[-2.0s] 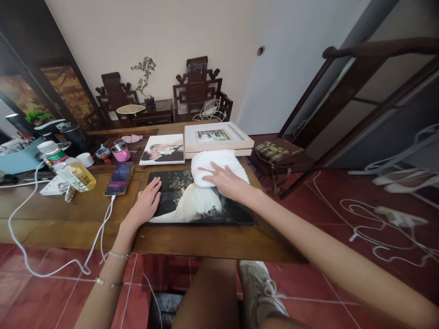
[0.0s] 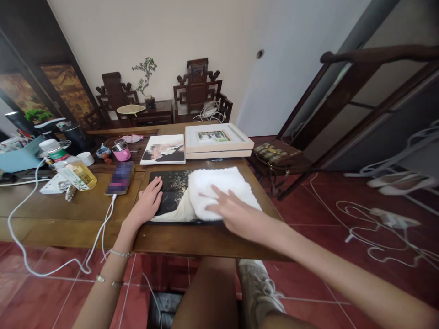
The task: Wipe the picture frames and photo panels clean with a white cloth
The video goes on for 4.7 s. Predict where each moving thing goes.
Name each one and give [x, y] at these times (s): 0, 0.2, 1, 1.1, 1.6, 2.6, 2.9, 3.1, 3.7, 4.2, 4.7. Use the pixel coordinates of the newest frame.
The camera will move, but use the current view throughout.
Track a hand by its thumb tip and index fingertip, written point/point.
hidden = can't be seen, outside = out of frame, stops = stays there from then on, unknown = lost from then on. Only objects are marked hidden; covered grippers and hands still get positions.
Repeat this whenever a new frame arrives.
white folded cloth: [221, 192] [231, 222] [215, 215] [212, 208] [203, 187] [199, 218] [190, 179] [187, 170] [222, 183] [188, 203] [214, 176]
left hand: [162, 193]/[166, 182] [161, 193]/[165, 182] [160, 192]/[165, 182] [160, 192]/[165, 182] [160, 192]/[165, 181] [161, 193]/[165, 182] [161, 192]/[164, 182] [160, 193]/[165, 181] [161, 193]/[165, 182] [156, 185]/[160, 176] [161, 191]/[165, 183]
right hand: [234, 217]/[204, 214] [242, 253]/[213, 253] [213, 242]/[195, 245] [214, 234]/[192, 235] [207, 210]/[184, 206] [201, 247]/[179, 246] [192, 197]/[172, 195] [187, 186]/[168, 183] [221, 203]/[201, 196] [191, 228]/[172, 232] [215, 192]/[197, 187]

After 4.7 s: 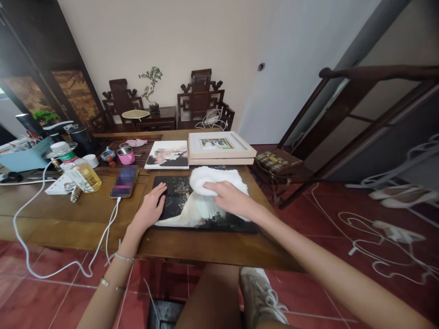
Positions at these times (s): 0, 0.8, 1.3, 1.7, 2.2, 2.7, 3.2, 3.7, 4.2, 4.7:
white folded cloth: [218, 182] [234, 180] [239, 205] [229, 180] [236, 202] [235, 203] [228, 178] [233, 224] [228, 180] [238, 207]
right hand: [220, 198]/[201, 192] [238, 198]/[218, 191] [258, 234]/[229, 230] [235, 198]/[215, 192] [251, 227]/[225, 224] [247, 230]/[221, 227] [235, 197]/[215, 192] [250, 255]/[221, 254] [235, 199]/[215, 193] [255, 236]/[230, 234]

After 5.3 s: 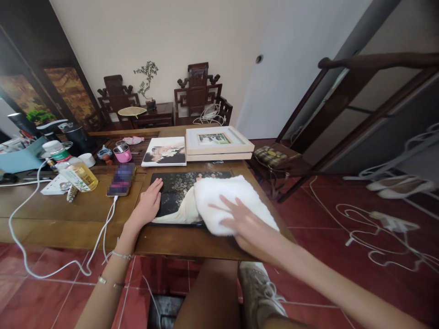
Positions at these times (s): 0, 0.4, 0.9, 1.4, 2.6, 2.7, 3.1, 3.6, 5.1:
white folded cloth: [233, 205] [218, 192] [221, 207] [201, 174] [192, 183] [193, 197] [195, 196] [187, 188] [234, 175]
right hand: [245, 232]/[219, 229] [226, 213]/[203, 209] [224, 234]/[199, 228] [201, 191]/[185, 186] [191, 200]/[173, 195] [196, 221]/[173, 217] [198, 216]/[177, 213] [182, 207]/[164, 204] [245, 191]/[227, 191]

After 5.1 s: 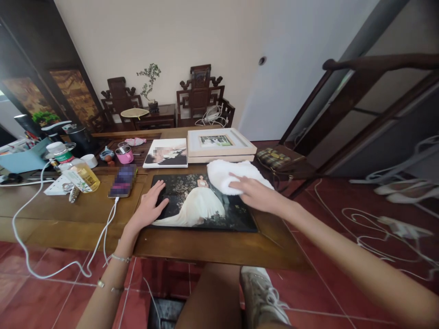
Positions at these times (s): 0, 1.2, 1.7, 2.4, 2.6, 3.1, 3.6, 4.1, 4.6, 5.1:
white folded cloth: [237, 177] [253, 222] [230, 174] [230, 189] [226, 174] [238, 214] [230, 182] [234, 192] [237, 203] [218, 176]
right hand: [248, 194]/[229, 194] [272, 258]/[245, 257] [236, 191]/[217, 187] [242, 211]/[219, 209] [233, 192]/[214, 190] [252, 241]/[231, 245] [241, 204]/[221, 201] [251, 224]/[227, 221] [251, 231]/[226, 227] [223, 193]/[205, 189]

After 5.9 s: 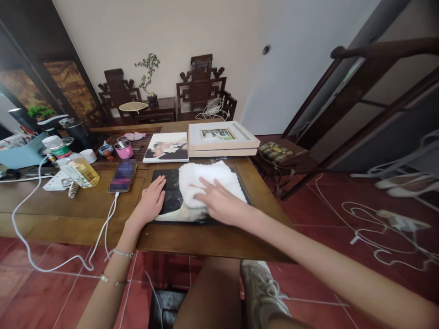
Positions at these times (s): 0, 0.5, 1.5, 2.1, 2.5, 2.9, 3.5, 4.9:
white folded cloth: [211, 185] [213, 201] [205, 212] [190, 169] [202, 222] [209, 169] [213, 203] [234, 212]
right hand: [214, 203]/[194, 200] [217, 228]/[193, 224] [201, 239]/[183, 235] [187, 186]/[172, 180] [196, 254]/[178, 248] [201, 185]/[187, 179] [219, 226]/[195, 224] [249, 235]/[223, 237]

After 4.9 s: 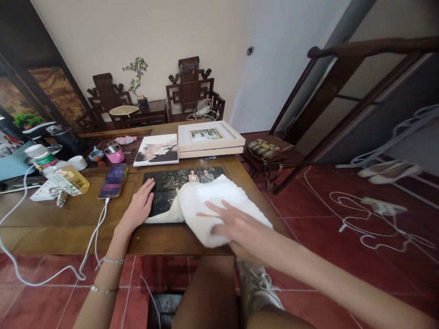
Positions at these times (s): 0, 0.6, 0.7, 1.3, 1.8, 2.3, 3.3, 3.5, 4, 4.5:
white folded cloth: [222, 210] [225, 185] [226, 201] [220, 168] [227, 209] [222, 173] [220, 185] [229, 220] [204, 166] [212, 219]
right hand: [236, 232]/[212, 236] [234, 208]/[213, 207] [238, 228]/[215, 229] [223, 186]/[207, 181] [241, 236]/[218, 237] [226, 191]/[209, 187] [225, 208]/[205, 204] [242, 254]/[218, 253] [202, 181]/[189, 177] [220, 249]/[195, 248]

